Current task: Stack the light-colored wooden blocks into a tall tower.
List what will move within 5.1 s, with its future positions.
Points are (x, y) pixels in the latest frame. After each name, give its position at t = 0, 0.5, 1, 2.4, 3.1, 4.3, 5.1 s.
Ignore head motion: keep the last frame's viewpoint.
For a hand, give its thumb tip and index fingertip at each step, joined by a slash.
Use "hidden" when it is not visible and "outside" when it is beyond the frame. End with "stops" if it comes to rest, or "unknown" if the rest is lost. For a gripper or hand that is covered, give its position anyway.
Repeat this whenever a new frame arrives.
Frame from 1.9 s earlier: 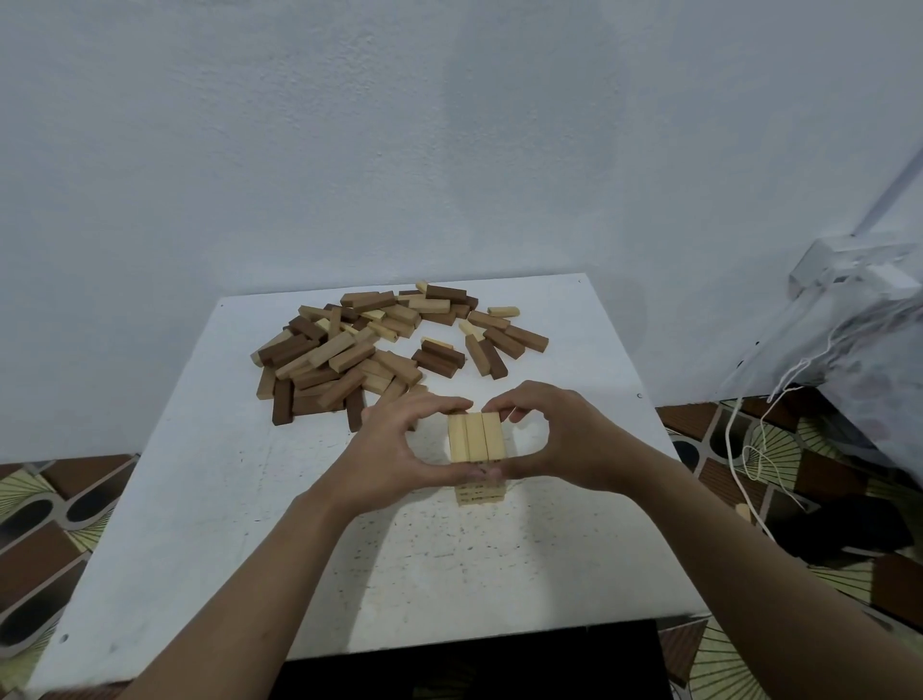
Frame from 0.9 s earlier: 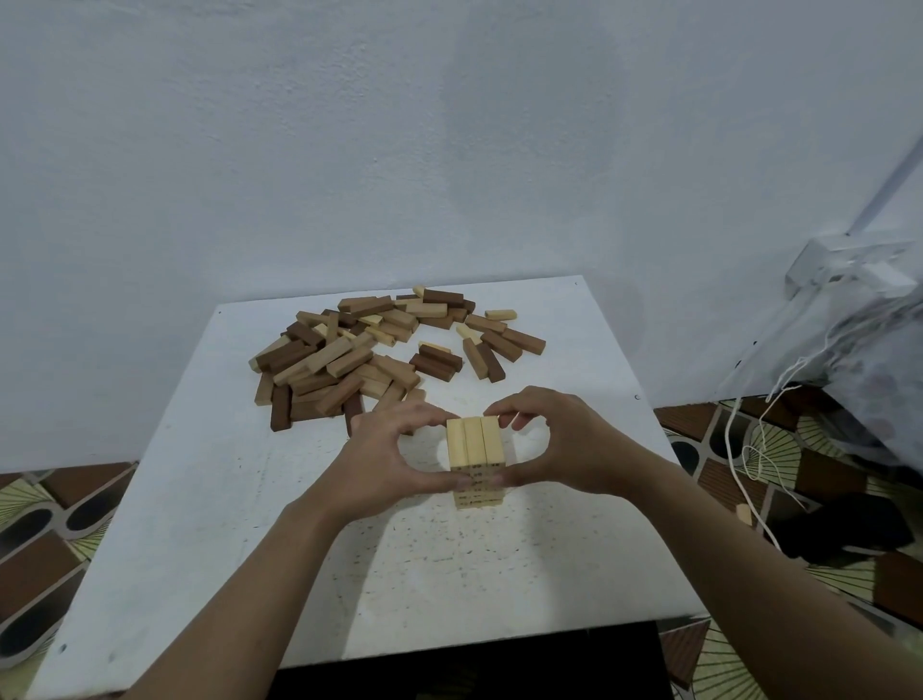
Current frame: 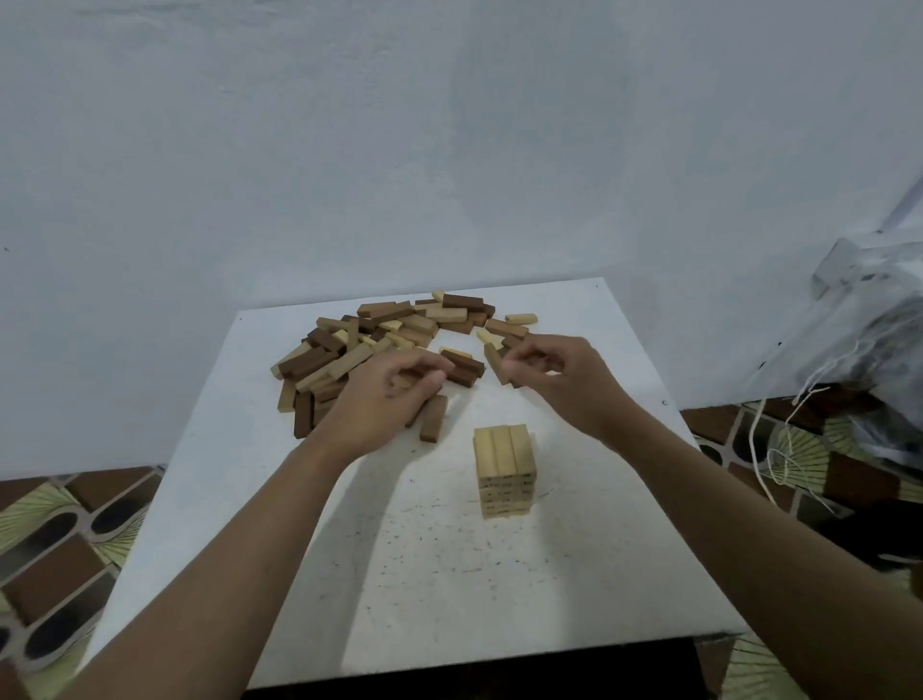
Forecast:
light wooden block: (457, 354) (457, 354) (466, 348) (338, 448) (357, 492) stops
light wooden block: (489, 338) (489, 338) (483, 332) (388, 436) (387, 494) stops
light wooden block: (401, 341) (401, 341) (401, 341) (401, 341) (401, 341) (395, 337) (381, 379)
left hand: (439, 371)/(452, 369) (448, 338)/(454, 348) (457, 342)/(454, 349) (342, 440)/(348, 423) (357, 482)/(356, 474) (299, 400)/(303, 386) (307, 413)/(296, 420)
right hand: (508, 368)/(506, 370) (503, 327)/(511, 342) (482, 333)/(498, 330) (390, 424)/(379, 412) (389, 480)/(377, 450) (404, 333)/(406, 331) (392, 371)/(393, 374)

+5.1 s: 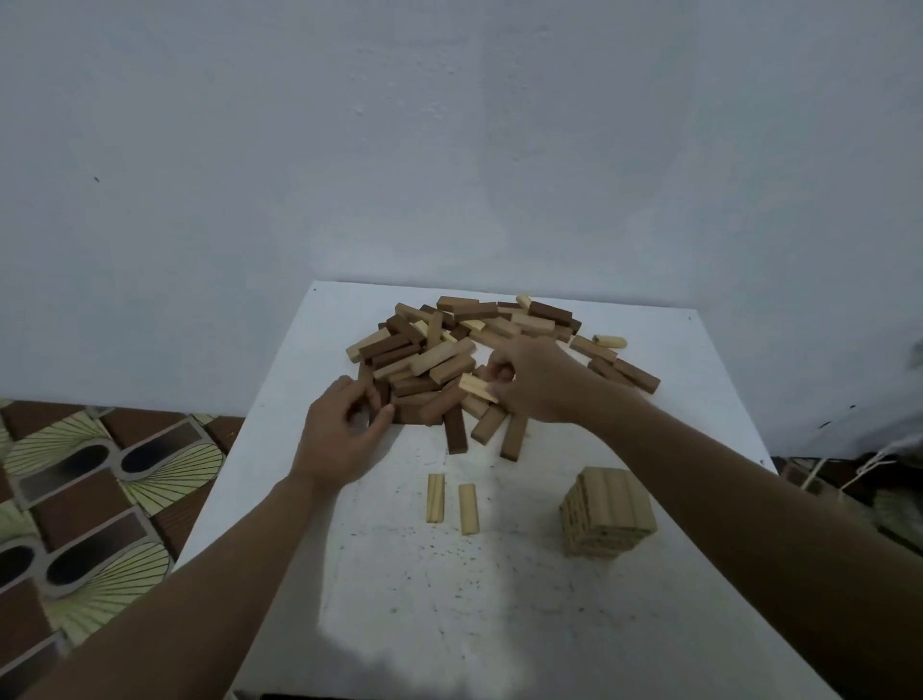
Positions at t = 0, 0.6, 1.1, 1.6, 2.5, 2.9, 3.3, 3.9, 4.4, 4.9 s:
light wooden block: (436, 497) (436, 497) (436, 504) (437, 504) (433, 508) (434, 512) (439, 523) stops
light wooden block: (469, 508) (469, 508) (474, 492) (466, 505) (456, 499) (457, 496) (442, 498) stops
light wooden block: (479, 388) (468, 466) (459, 503) (452, 508) (445, 505) (446, 505) (442, 513) stops
left hand: (390, 408)/(379, 413) (456, 528)/(439, 454) (472, 533)/(464, 479) (454, 538)/(451, 479) (463, 540)/(434, 490) (430, 523)/(428, 476) (440, 541)/(439, 481) (445, 542)/(432, 483) (438, 535)/(433, 474) (436, 542)/(433, 477)
right hand: (494, 382)/(492, 385) (482, 470)/(470, 448) (477, 513)/(478, 478) (462, 529)/(457, 487) (467, 524)/(444, 476) (440, 536)/(450, 484) (442, 539)/(437, 477) (450, 528)/(447, 476) (448, 527)/(445, 480) (446, 533)/(445, 485)

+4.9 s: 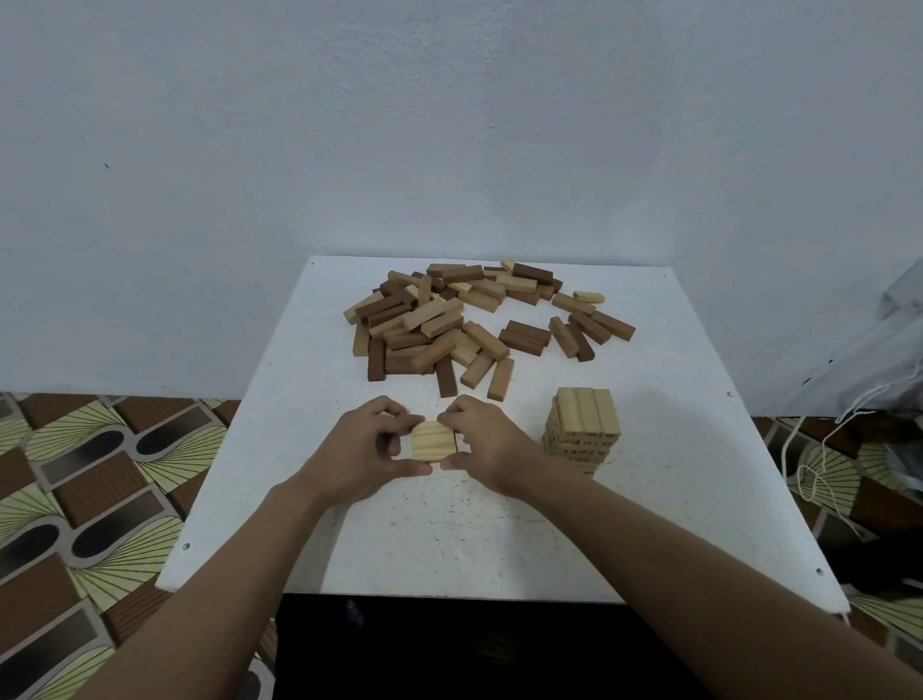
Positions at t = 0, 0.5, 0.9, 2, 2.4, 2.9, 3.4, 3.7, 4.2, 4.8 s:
light wooden block: (433, 453) (433, 453) (425, 430) (596, 411) (592, 418) stops
light wooden block: (431, 429) (432, 428) (421, 407) (594, 381) (590, 390) stops
light wooden block: (433, 440) (433, 440) (424, 418) (595, 395) (591, 404) stops
left hand: (430, 467)/(426, 415) (429, 464)/(426, 417) (427, 443)/(423, 408) (616, 426)/(590, 382) (611, 434)/(585, 387) (596, 442)/(587, 384) (602, 443)/(584, 387) (598, 442)/(582, 387) (547, 390)/(556, 359) (596, 434)/(576, 378)
right hand: (439, 460)/(437, 422) (437, 458)/(437, 421) (435, 429)/(429, 406) (609, 423)/(604, 373) (601, 430)/(600, 383) (600, 437)/(600, 376) (600, 437)/(597, 373) (601, 436)/(601, 371) (649, 404)/(621, 366) (639, 413)/(616, 371)

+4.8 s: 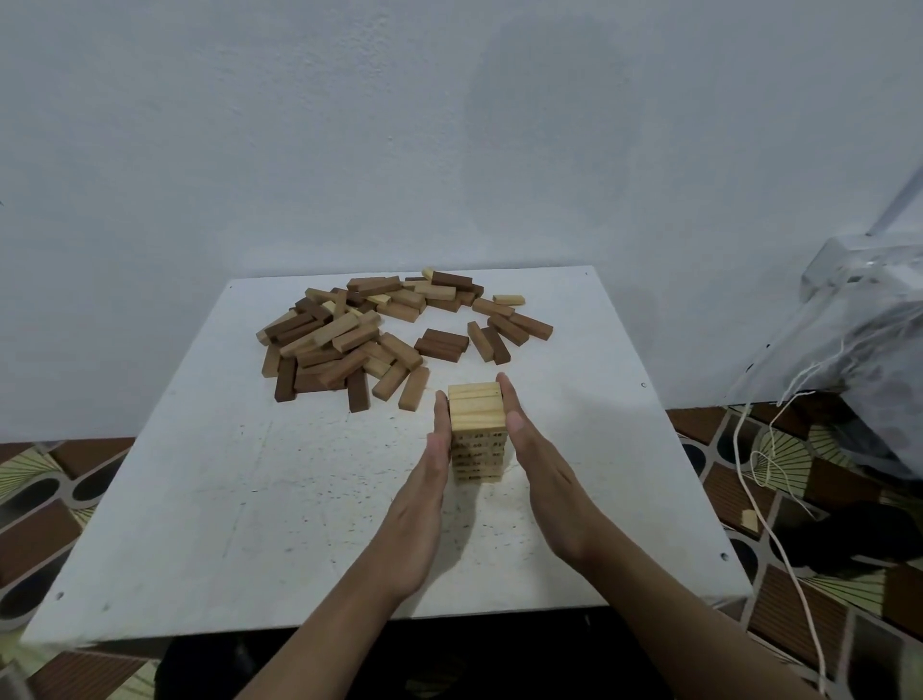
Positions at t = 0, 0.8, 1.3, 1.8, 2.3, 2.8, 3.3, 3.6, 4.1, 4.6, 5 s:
left hand: (439, 434)/(448, 379) (438, 429)/(450, 380) (468, 466)/(432, 379) (477, 460)/(470, 388) (475, 459)/(471, 392) (476, 457)/(473, 392) (479, 453)/(473, 396) (477, 457)/(471, 392) (463, 454)/(463, 392) (466, 453)/(463, 390) (467, 442)/(465, 382)
right hand: (509, 410)/(498, 369) (508, 420)/(495, 378) (513, 422)/(516, 373) (486, 455)/(489, 385) (486, 453)/(490, 392) (487, 450)/(489, 394) (486, 448)/(490, 395) (486, 450)/(490, 391) (486, 442)/(491, 389) (482, 442)/(491, 389) (491, 440)/(493, 385)

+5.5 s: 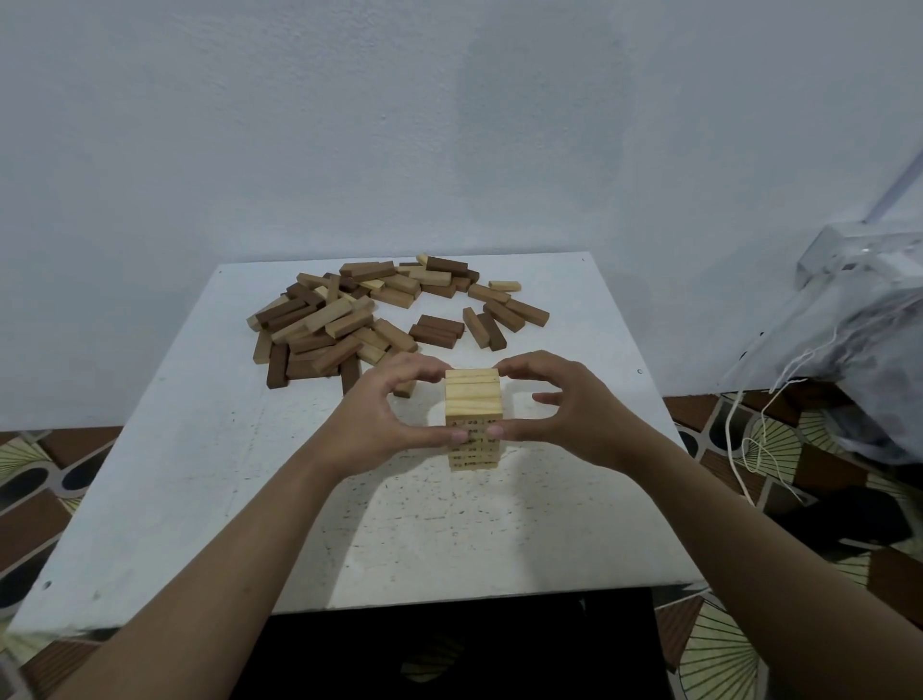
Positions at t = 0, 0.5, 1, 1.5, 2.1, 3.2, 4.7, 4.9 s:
left hand: (462, 437)/(457, 375) (462, 436)/(459, 377) (457, 415)/(451, 363) (460, 480)/(445, 408) (474, 471)/(464, 411) (475, 470)/(463, 414) (421, 382)/(435, 356) (371, 333)/(383, 320)
right hand: (491, 424)/(490, 371) (490, 423)/(489, 373) (494, 415)/(495, 356) (493, 466)/(496, 405) (481, 462)/(487, 411) (480, 460)/(487, 413) (471, 350)/(446, 336) (448, 324)/(430, 310)

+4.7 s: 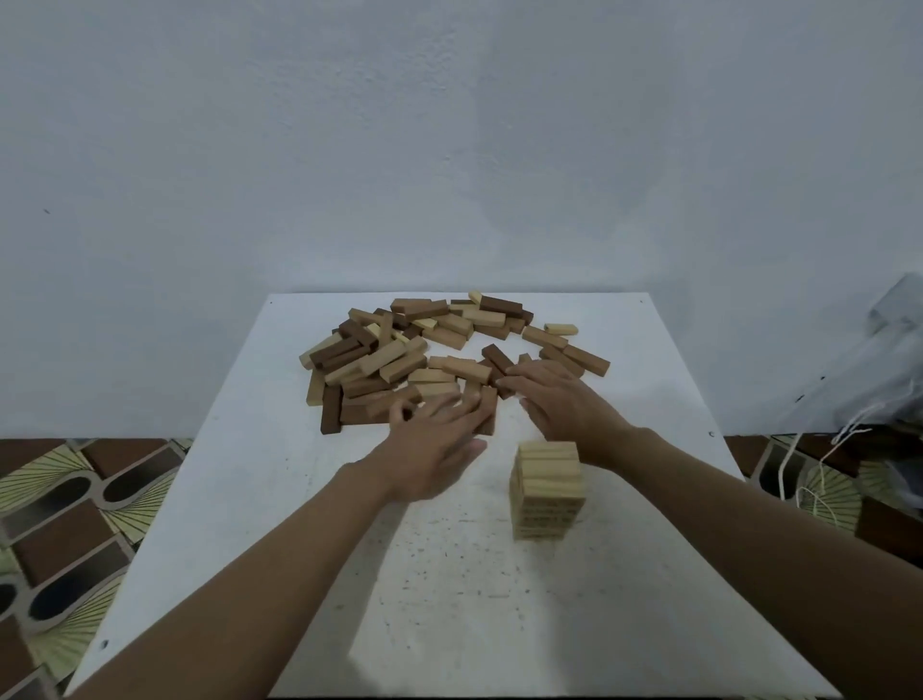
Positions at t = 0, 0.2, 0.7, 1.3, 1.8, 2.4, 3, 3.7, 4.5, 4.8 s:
light wooden block: hidden hidden (367, 278) (367, 278) (334, 259) (273, 246) (215, 546) outside (244, 667) (253, 647)
light wooden block: (561, 329) (561, 329) hidden hidden hidden hidden (415, 457) (398, 488) (389, 492) (387, 495)
light wooden block: hidden hidden hidden (398, 334) (403, 337) (383, 364) (387, 466) (392, 515) (388, 507) (381, 508)
left hand: (479, 437)/(492, 407) (428, 382)/(440, 367) (388, 339)/(387, 344) (371, 339)/(386, 318) (382, 338)/(394, 323) (393, 366)/(388, 364) (390, 484)/(388, 464) (382, 528)/(377, 491) (372, 513)/(375, 504) (383, 534)/(376, 495)
right hand: (530, 402)/(503, 386) (507, 375)/(487, 357) (539, 337)/(532, 323) (522, 327)/(520, 324) (447, 338)/(447, 329) (432, 376)/(429, 368) (395, 443)/(395, 437) (406, 491)/(392, 463) (400, 515)/(390, 487) (401, 518)/(385, 485)

